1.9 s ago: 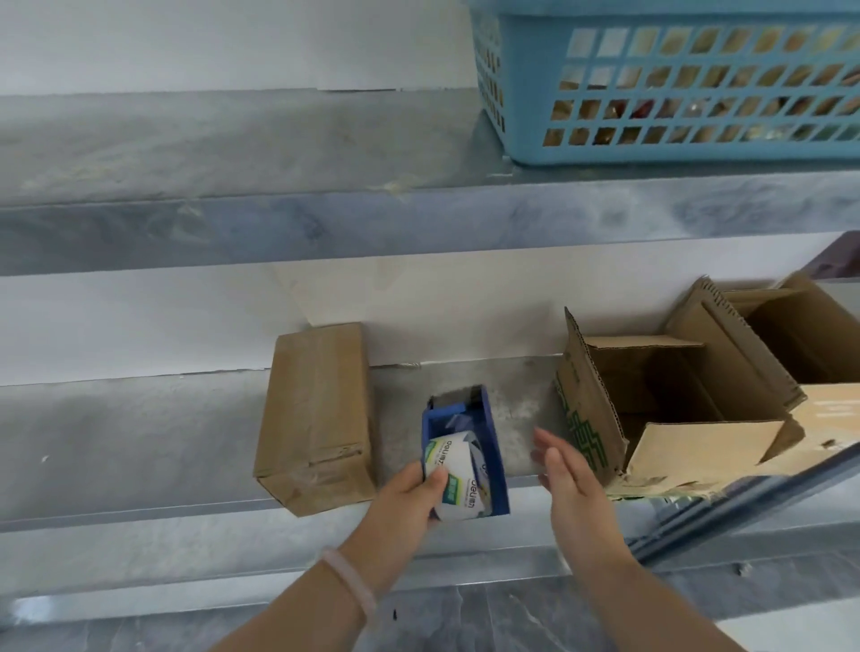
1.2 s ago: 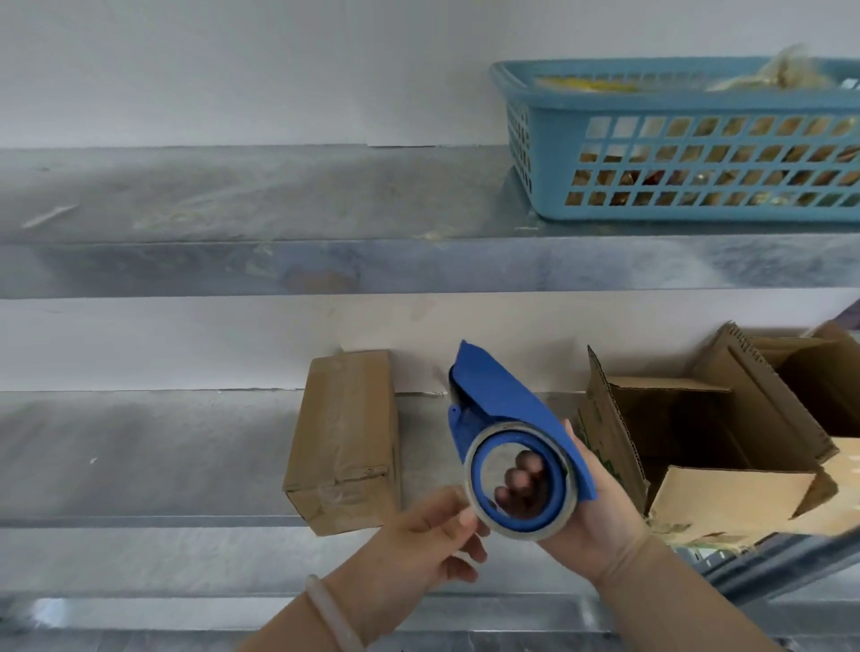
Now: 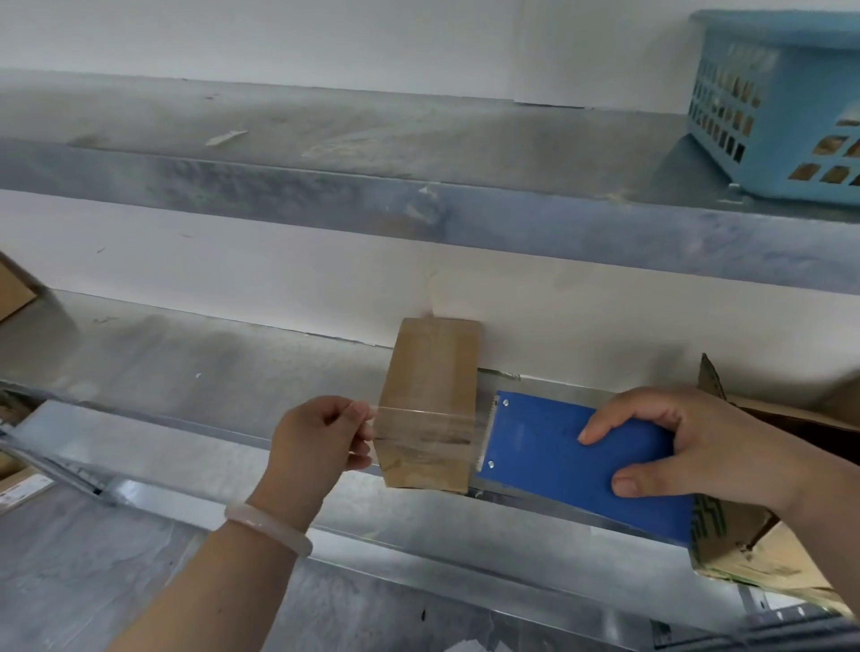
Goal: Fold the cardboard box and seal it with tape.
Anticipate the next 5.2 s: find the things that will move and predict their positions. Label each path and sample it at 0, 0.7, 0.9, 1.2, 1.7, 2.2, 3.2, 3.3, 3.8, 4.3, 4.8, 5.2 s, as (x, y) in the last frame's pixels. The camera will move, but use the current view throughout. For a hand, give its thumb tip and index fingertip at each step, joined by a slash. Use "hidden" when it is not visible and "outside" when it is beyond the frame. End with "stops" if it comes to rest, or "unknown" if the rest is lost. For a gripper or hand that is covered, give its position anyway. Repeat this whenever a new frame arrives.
blue tape dispenser with tape roll: (585, 464) (577, 452) (573, 456) (580, 462) (603, 469) (550, 460) (597, 471) (587, 471) (538, 463) (536, 459) (570, 510) (592, 425)
left hand: (355, 405)/(370, 415) (351, 403)/(365, 413) (365, 376)/(368, 400) (363, 364)/(367, 385) (343, 400)/(348, 418) (367, 417)/(370, 438) (478, 411)/(489, 381) (475, 411)/(487, 374) (466, 412)/(482, 365) stops
right hand: (639, 505)/(587, 446) (624, 491)/(574, 435) (612, 503)/(566, 443) (640, 521)/(594, 454) (623, 501)/(599, 455) (552, 473)/(539, 440) (612, 489)/(590, 449) (586, 484)/(571, 449) (513, 461)/(510, 436) (491, 441)/(489, 424) (540, 480)/(530, 478) (594, 465)/(552, 404)

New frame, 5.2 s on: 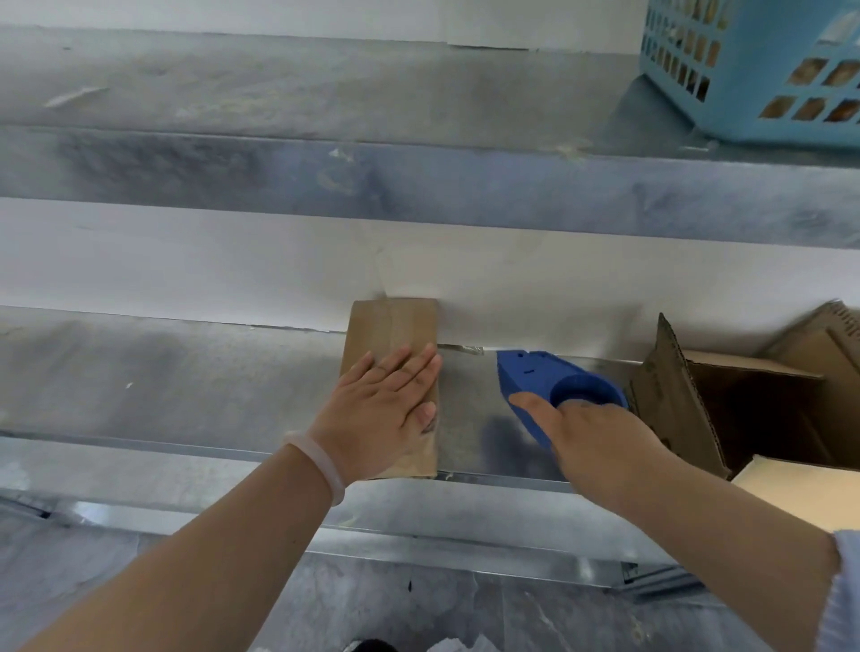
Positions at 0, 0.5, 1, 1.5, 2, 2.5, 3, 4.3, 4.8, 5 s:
blue tape dispenser with tape roll: (558, 397) (537, 415) stops
small plain brown cardboard box: (391, 383) (391, 383) (391, 383) (391, 383) (391, 383) (392, 384) (391, 385) (360, 431) (361, 408) (363, 410)
left hand: (431, 400)/(440, 348) (412, 379)/(434, 359) (383, 413)/(385, 382) (379, 436)/(386, 387) (342, 403)/(328, 365) (361, 402)/(336, 365) (353, 418)/(329, 363) (299, 378)/(283, 333) (292, 363)/(283, 323) (286, 368)/(282, 327)
right hand: (562, 438)/(516, 380) (524, 495)/(516, 443) (459, 461)/(442, 410) (402, 431)/(391, 389) (418, 413)/(443, 369) (416, 405)/(442, 368) (412, 423)/(439, 365) (424, 362)/(400, 368) (387, 383)/(419, 335) (393, 379)/(439, 337)

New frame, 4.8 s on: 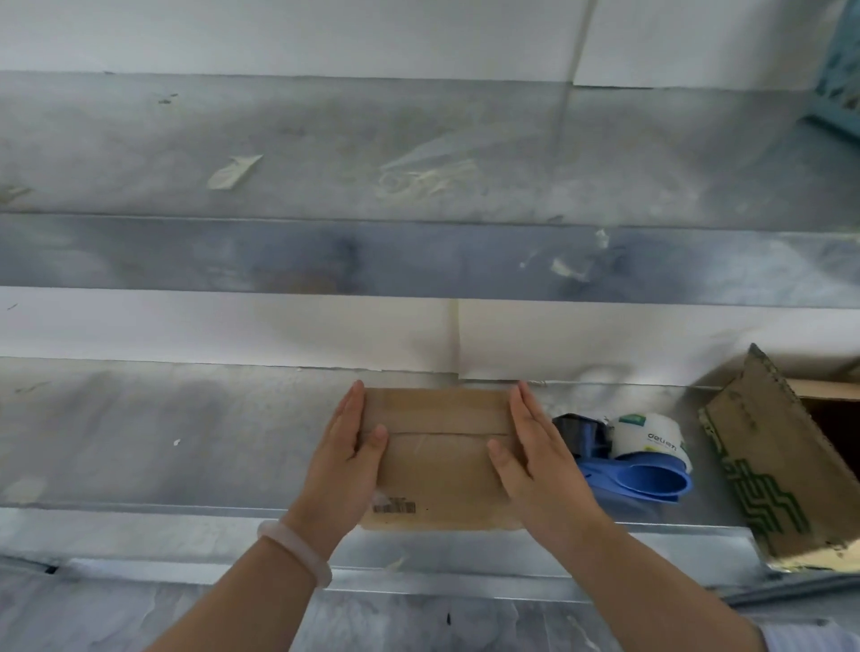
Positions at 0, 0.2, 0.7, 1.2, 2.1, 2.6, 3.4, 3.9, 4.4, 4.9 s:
small plain brown cardboard box: (441, 457) (441, 459) (443, 464) (440, 464) (367, 479) outside outside outside outside outside
left hand: (379, 419)/(362, 373) (376, 425)/(366, 380) (425, 419)/(389, 377) (381, 410)/(356, 367) (298, 486)/(283, 470) outside outside outside outside outside
right hand: (488, 437)/(512, 381) (491, 431)/(529, 380) (452, 421)/(516, 387) (510, 415)/(519, 380) (444, 427)/(450, 368) (76, 527)/(84, 437) outside outside outside outside

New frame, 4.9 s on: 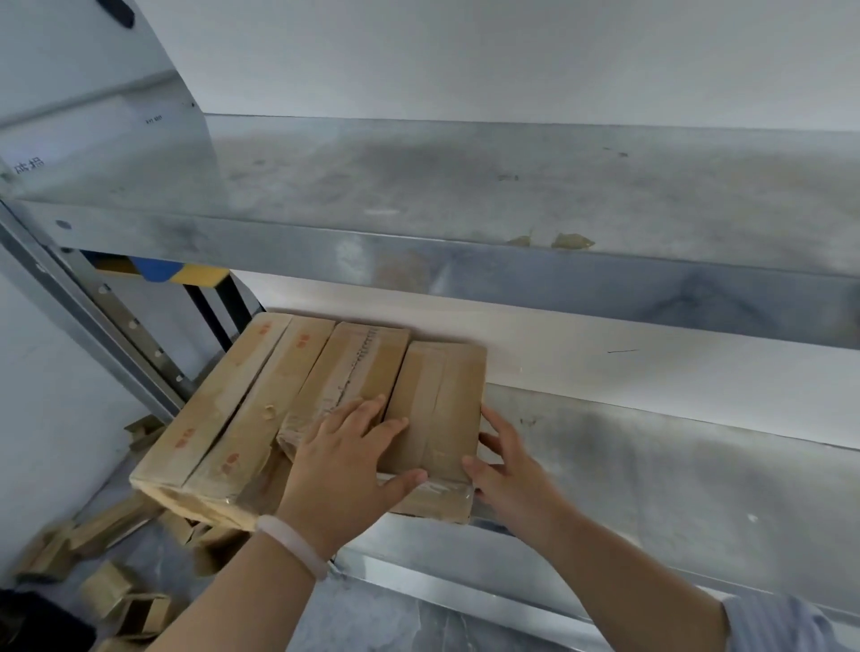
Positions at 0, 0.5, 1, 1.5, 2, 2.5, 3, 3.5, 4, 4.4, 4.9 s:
left hand: (425, 466)/(400, 427) (643, 459)/(637, 396) outside outside outside outside outside outside outside outside outside
right hand: (462, 453)/(478, 399) (703, 497)/(708, 442) outside unknown

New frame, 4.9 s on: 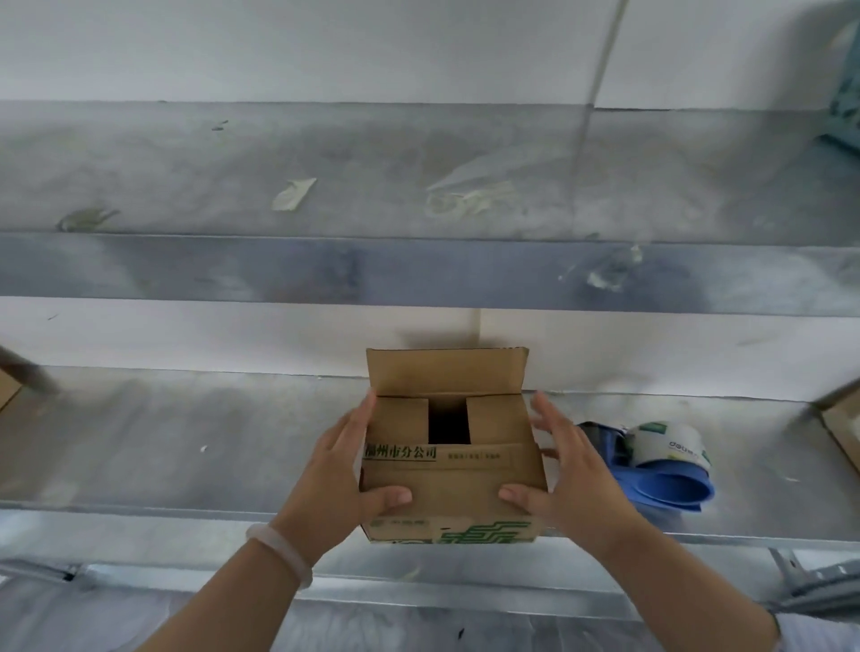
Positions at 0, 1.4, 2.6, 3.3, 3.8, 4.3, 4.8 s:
blue tape dispenser with tape roll: (649, 467) (649, 467) (798, 432) (771, 409) (812, 415) outside (827, 424)
cardboard box with green print: (450, 457) (464, 465) (640, 483) (764, 521) (764, 521) (732, 518) (687, 488)
left hand: (416, 489)/(377, 390) (434, 459)/(436, 418) (642, 468)/(612, 437) (752, 441)/(750, 431) (779, 444)/(817, 437) (712, 458)/(679, 400) (640, 470)/(605, 429)
right hand: (495, 493)/(533, 390) (572, 461)/(581, 390) (835, 500)/(851, 432) outside (806, 450)/(762, 432) outside outside/(834, 422)

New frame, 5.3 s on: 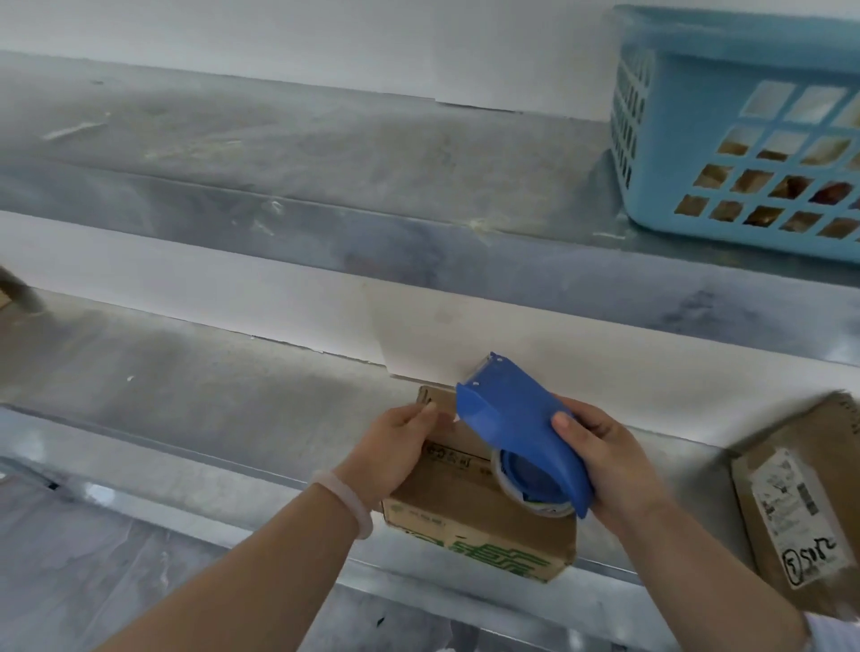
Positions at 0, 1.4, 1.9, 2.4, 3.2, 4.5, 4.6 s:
blue tape dispenser with tape roll: (524, 437) (522, 451) (535, 458) (533, 458) (534, 461) (554, 465) (556, 464)
cardboard box with green print: (477, 495) (477, 495) (477, 495) (477, 495) (503, 501) (481, 486) (481, 488)
left hand: (441, 405)/(460, 432) (397, 396)/(398, 408) (380, 411)/(387, 417) (400, 435)/(398, 448) (433, 419)/(420, 393) (461, 484)/(443, 400) (461, 484)/(443, 402)
right hand: (556, 419)/(535, 395) (523, 439)/(521, 405) (531, 444)/(526, 408) (528, 445)/(526, 415) (528, 438)/(517, 406) (544, 445)/(534, 413) (547, 446)/(537, 413)

